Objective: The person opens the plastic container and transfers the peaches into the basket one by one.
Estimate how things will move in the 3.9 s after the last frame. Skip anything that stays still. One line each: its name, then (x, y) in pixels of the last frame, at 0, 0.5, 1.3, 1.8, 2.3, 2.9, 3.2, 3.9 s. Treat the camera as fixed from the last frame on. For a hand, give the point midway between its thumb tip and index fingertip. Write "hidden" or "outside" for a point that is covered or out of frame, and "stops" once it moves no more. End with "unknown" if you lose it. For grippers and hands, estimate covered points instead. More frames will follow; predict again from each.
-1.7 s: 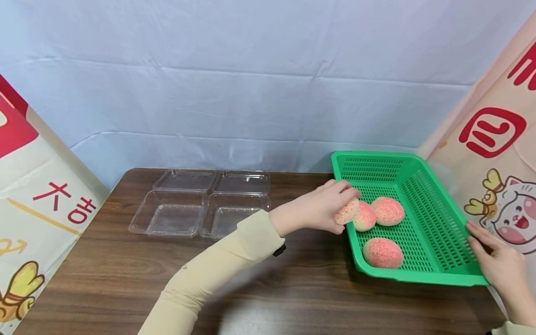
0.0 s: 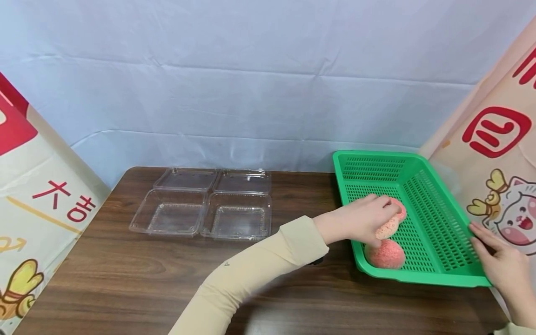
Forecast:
pale yellow-pink speckled peach: (386, 224) (391, 229) (385, 231) (383, 231) (383, 232) (386, 230) (387, 231) (380, 235)

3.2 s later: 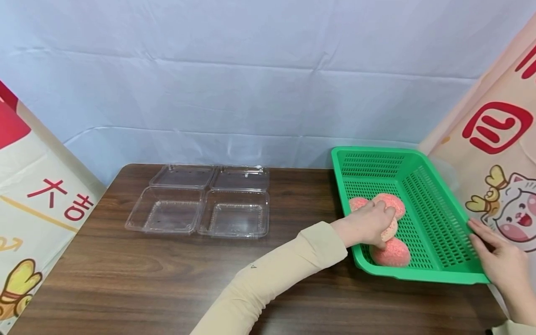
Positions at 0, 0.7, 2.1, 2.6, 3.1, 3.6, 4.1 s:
pale yellow-pink speckled peach: (384, 228) (378, 232) (375, 238) stops
pink speckled peach: (390, 253) (391, 253) (402, 253) stops
left hand: (396, 233) (389, 235) (390, 228) (386, 228) (372, 218) (364, 210) (350, 203)

